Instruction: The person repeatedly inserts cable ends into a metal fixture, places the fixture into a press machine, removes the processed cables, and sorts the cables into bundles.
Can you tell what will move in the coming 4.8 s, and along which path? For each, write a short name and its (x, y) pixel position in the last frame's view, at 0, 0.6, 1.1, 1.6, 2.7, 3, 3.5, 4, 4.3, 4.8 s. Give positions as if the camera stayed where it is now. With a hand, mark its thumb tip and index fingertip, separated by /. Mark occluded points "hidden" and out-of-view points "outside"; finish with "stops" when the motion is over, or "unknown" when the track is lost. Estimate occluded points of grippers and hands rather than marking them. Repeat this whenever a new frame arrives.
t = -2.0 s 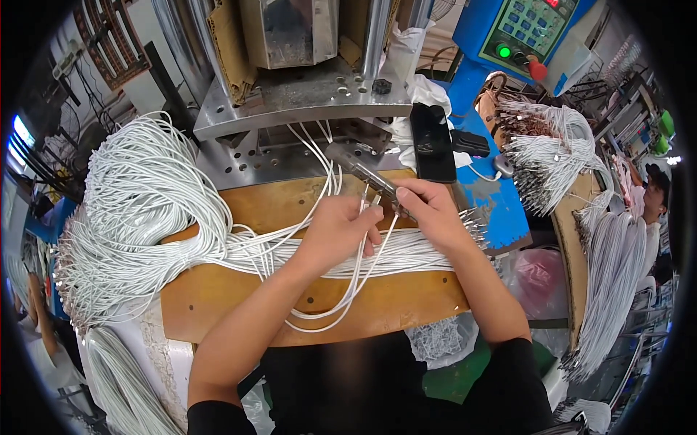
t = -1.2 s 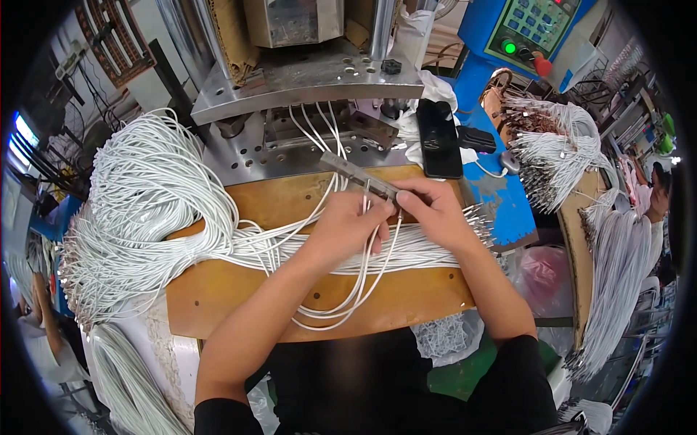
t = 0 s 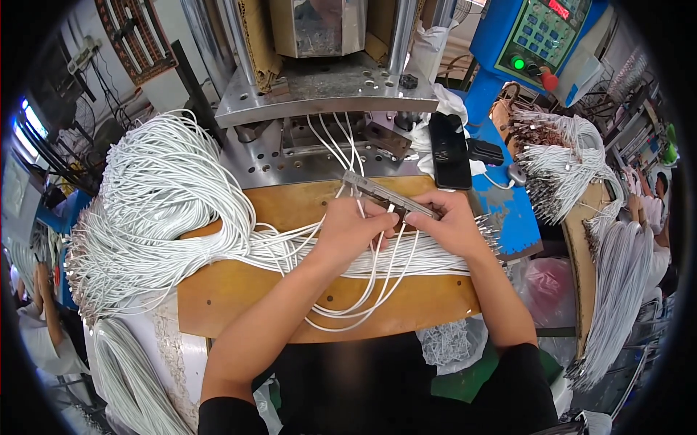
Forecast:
metal fixture bar: (392, 197) (396, 191) (403, 203) (414, 219) (414, 219) (391, 192) hidden hidden hidden hidden
small bunch of white cables: (368, 298) (374, 297) (377, 297) (371, 303) (371, 303) (380, 289) (353, 215) (359, 208) (354, 207) (354, 205)
left hand: (391, 216)/(389, 226) (377, 206)/(384, 218) (357, 197)/(363, 194) (355, 146)/(365, 146) (289, 200)/(284, 191) (418, 242)/(408, 231) (356, 148)/(347, 152) (322, 140)/(319, 128) (311, 136)/(317, 119) (317, 146)/(329, 112)
right hand: (411, 217)/(408, 206) (417, 211)/(414, 203) (430, 216)/(432, 212) (365, 114)/(368, 104) (456, 220)/(454, 214) (434, 195)/(436, 189) (385, 101)/(380, 94) (356, 136)/(353, 123) (329, 125)/(328, 116) (352, 133)/(342, 119)

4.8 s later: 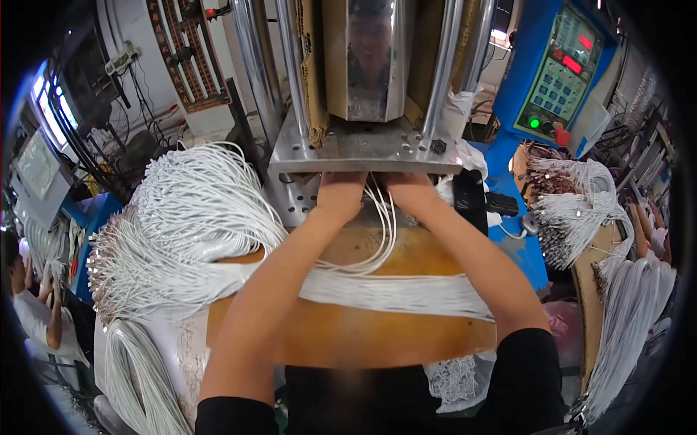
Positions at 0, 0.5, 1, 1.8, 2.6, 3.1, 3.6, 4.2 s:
small bunch of white cables: hidden hidden hidden hidden (392, 268) (385, 256) (372, 325) (369, 337)
left hand: (353, 191)/(366, 161) (278, 352)/(286, 324) (277, 348)/(287, 318) (351, 304)/(352, 278) (360, 270)/(357, 265) (346, 259)/(344, 258) (373, 339)/(362, 341) (418, 250)/(419, 263)
right hand: (385, 182)/(377, 168) (450, 354)/(441, 318) (448, 349)/(437, 314) (461, 313)/(470, 267) (434, 279)/(428, 268) (435, 275)/(437, 261) (457, 284)/(453, 272) (443, 234)/(435, 219)

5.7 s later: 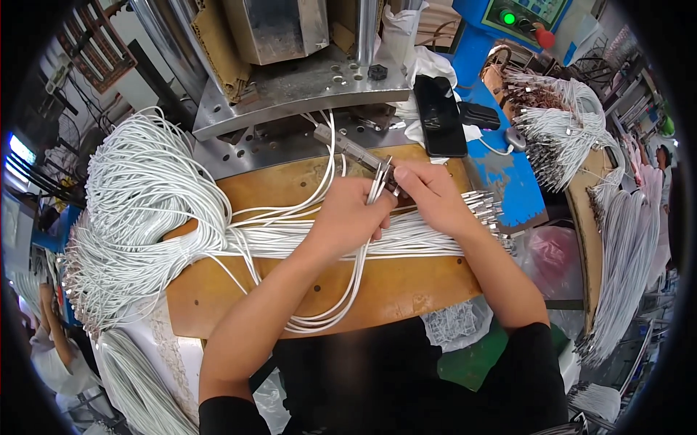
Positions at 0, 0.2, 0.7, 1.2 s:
metal fixture bar: (359, 154) (357, 155) (363, 156) (391, 162)
left hand: (390, 199)/(386, 216) (389, 197)/(384, 215) (387, 193)/(384, 206) (373, 177)/(373, 193)
right hand: (398, 172)/(388, 187) (397, 168)/(386, 185) (399, 175)/(391, 185) (401, 173)/(400, 173)

